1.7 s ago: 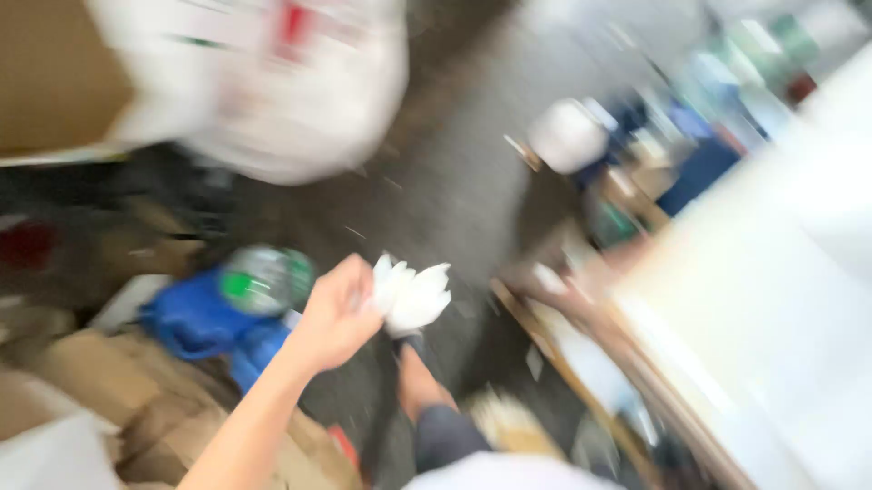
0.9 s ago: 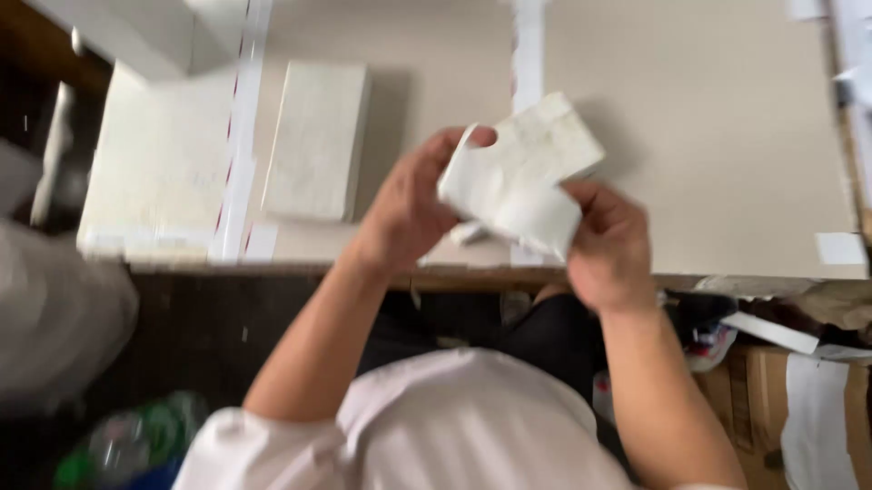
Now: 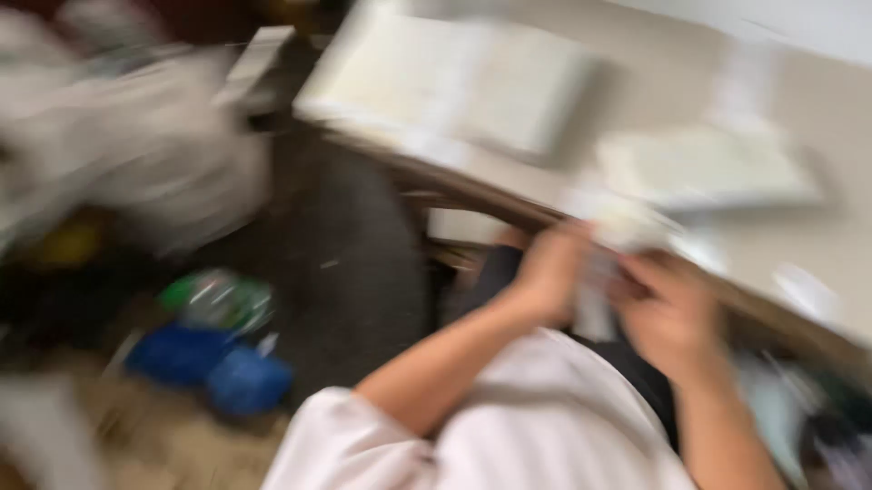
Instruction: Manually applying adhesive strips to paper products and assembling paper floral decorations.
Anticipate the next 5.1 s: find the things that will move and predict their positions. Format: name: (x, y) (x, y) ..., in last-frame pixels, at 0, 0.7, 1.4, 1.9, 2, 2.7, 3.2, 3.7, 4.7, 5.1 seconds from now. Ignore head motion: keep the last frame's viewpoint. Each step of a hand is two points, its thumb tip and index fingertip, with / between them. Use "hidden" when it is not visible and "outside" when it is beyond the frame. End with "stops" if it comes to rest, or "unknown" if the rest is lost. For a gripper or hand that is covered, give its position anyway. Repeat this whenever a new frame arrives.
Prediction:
bundle of curled adhesive strips and backing paper: (627, 229) (456, 153) (582, 128) (582, 128) (582, 128) (582, 128) (582, 128) (582, 128) (582, 128) (592, 122)
stained off-white rectangular block: (708, 170) (708, 170) (696, 202) (754, 250) stops
white adhesive strip with magenta edge: hidden (691, 259) (809, 218) (701, 232) (692, 229) (682, 239) (677, 240) (669, 235) (662, 239) (662, 239)
left hand: (590, 230)/(619, 250) (443, 141)/(428, 134) (636, 209)/(606, 185) (632, 201)/(629, 193) (632, 188)/(630, 181) (671, 173)/(666, 172) (672, 211)/(678, 186) (667, 304)/(679, 253) (575, 147)/(588, 104) (584, 119)/(617, 82)
right hand: (616, 289)/(622, 263) (729, 247)/(759, 246) (834, 193)/(865, 187) (704, 185)/(708, 154) (697, 181)/(707, 140) (685, 182)/(702, 139) (681, 226)/(693, 216) (700, 214)/(691, 203) (705, 225)/(711, 207) (584, 163)/(588, 151)

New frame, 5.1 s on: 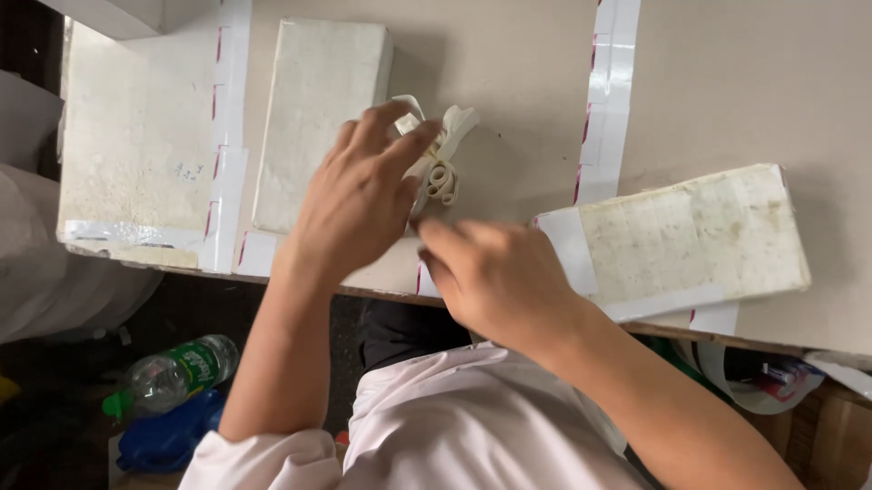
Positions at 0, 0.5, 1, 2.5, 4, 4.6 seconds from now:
bundle of curled adhesive strips and backing paper: (433, 157) (444, 188) (482, 293) (412, 149) stops
white adhesive strip with magenta edge: hidden hidden (510, 426) (624, 262) stops
left hand: (413, 178)/(433, 120) (415, 182)/(443, 159) (474, 258)/(497, 226) (607, 220)/(588, 211) (605, 219)/(583, 215) (602, 219)/(594, 213)
right hand: (426, 257)/(426, 236) (477, 235)/(463, 222) (497, 349)/(466, 343) (661, 280)/(661, 280) (640, 280)/(647, 271) (642, 278)/(651, 272)

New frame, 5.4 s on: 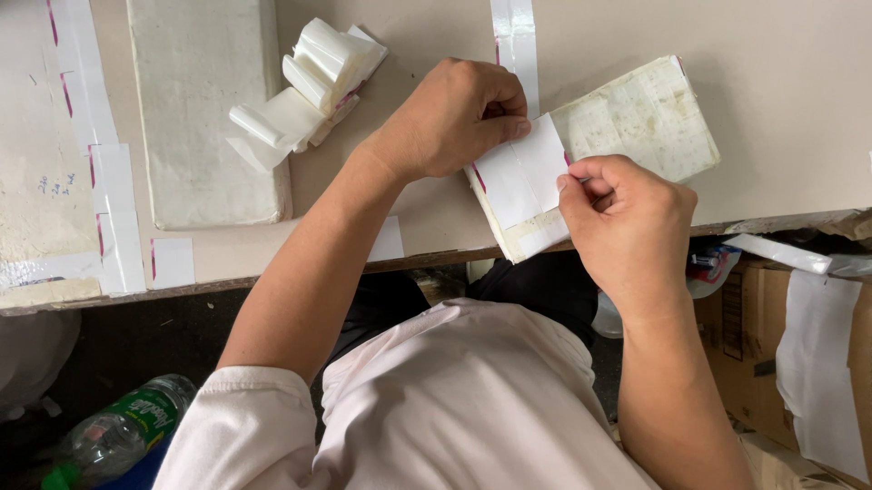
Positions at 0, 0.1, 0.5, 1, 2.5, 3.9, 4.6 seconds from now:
bundle of curled adhesive strips and backing paper: (312, 90) (312, 90) (312, 90) (312, 90) (334, 48) (338, 163) (338, 163)
stained off-white rectangular block: (594, 152) (594, 152) (594, 152) (592, 143) (564, 150) stops
white adhesive strip with magenta edge: (542, 163) (543, 163) (539, 156) (534, 148) (520, 130) stops
white adhesive strip with magenta edge: hidden hidden hidden hidden hidden (588, 143) (567, 123)
left hand: (522, 126)/(515, 117) (521, 126)/(514, 119) (530, 168)/(561, 127) (523, 250)/(541, 211) (349, 82)/(332, 62) (505, 200)/(501, 183) (558, 208)/(546, 181)
right hand: (565, 175)/(572, 167) (564, 175)/(571, 167) (562, 187)/(570, 182) (540, 121)/(531, 123) (561, 258)/(553, 237) (590, 128)/(595, 96) (568, 111)/(570, 78)

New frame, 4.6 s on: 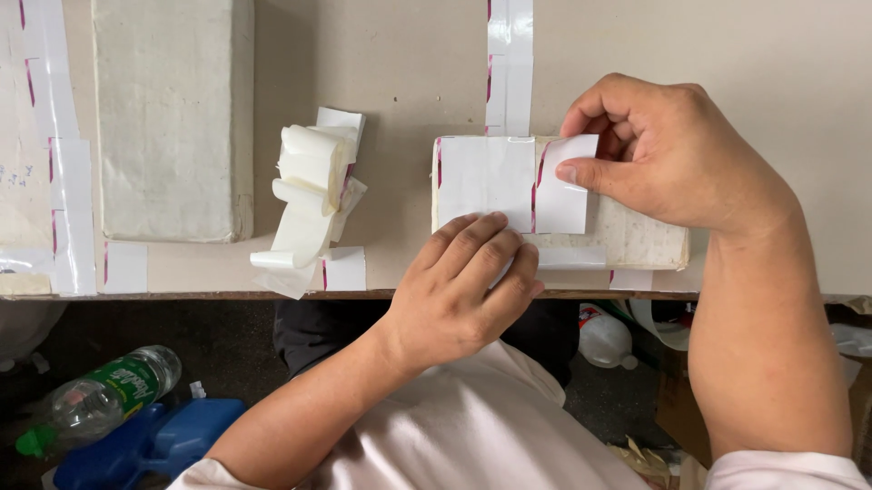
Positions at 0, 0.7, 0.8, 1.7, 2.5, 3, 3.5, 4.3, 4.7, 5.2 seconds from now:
bundle of curled adhesive strips and backing paper: (312, 193) (312, 193) (312, 193) (312, 193) (312, 193) (312, 193) (312, 193) (335, 162) (410, 325) (444, 318)
left hand: (540, 281)/(529, 253) (553, 293)/(544, 230) (554, 294)/(546, 231) (557, 310)/(547, 245) (555, 313)/(545, 245) (571, 323)/(553, 231) (549, 312)/(528, 270) (344, 209)/(299, 178) (337, 370)/(401, 277) (402, 392)/(456, 269)
right hand: (565, 173)/(571, 139) (562, 171)/(571, 140) (563, 171)/(572, 140) (557, 165)/(571, 132) (560, 152)/(575, 143) (552, 167)/(584, 124) (553, 249)/(534, 178) (469, 387)/(463, 368) (507, 359)/(483, 325) (455, 379)/(454, 360)

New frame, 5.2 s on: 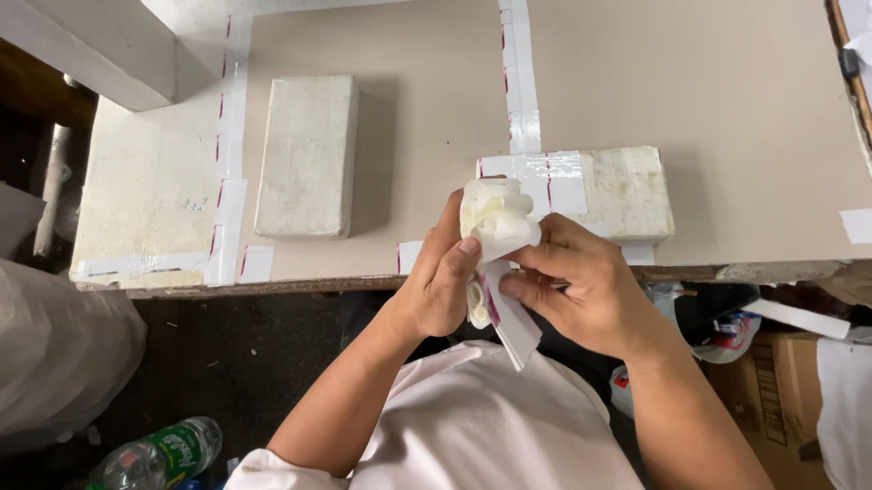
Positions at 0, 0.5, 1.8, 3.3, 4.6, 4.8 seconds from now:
bundle of curled adhesive strips and backing paper: (496, 238) (434, 186) (411, 184) (411, 184) (420, 172) (410, 167)
white adhesive strip with magenta edge: (512, 321) (678, 220) (611, 178) stops
left hand: (478, 239)/(504, 189) (433, 170)/(395, 121) (581, 228)/(585, 203) (596, 250)/(597, 206) (409, 192)/(416, 154) (390, 190)/(397, 157)
right hand: (506, 281)/(505, 259) (704, 192)/(722, 176) (614, 174)/(616, 144) (610, 189)/(591, 154) (460, 157)/(443, 108) (451, 163)/(444, 135)

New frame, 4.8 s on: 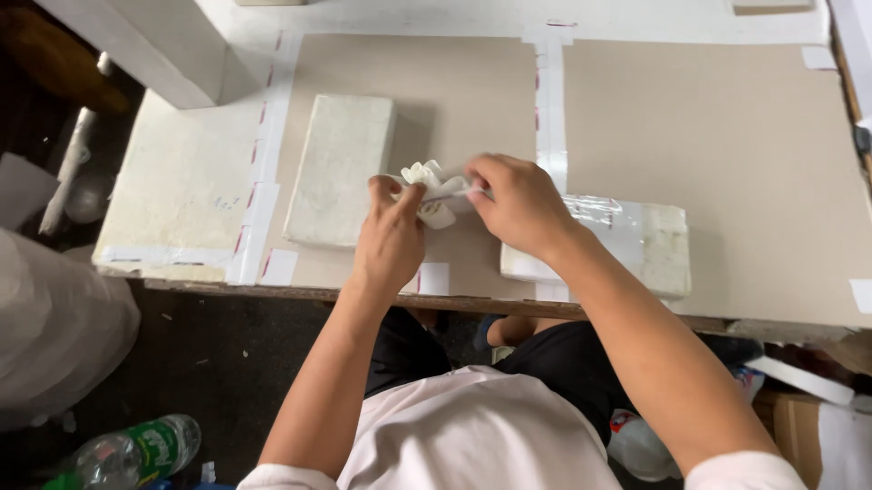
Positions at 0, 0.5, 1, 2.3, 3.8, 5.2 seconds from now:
bundle of curled adhesive strips and backing paper: (433, 193) (520, 240) (473, 174) (460, 172) (460, 172) (456, 165)
white adhesive strip with magenta edge: hidden (541, 237) (718, 244) (668, 224) (660, 221) (613, 220)
left hand: (412, 214)/(423, 184) (507, 228)/(512, 224) (492, 213)/(503, 184) (641, 296)/(649, 256) (641, 307)/(647, 259) (444, 192)/(429, 150)
right hand: (475, 194)/(471, 167) (538, 261)/(535, 218) (724, 243)/(734, 215) (662, 233)/(660, 209) (641, 225)/(634, 185) (496, 208)/(482, 197)

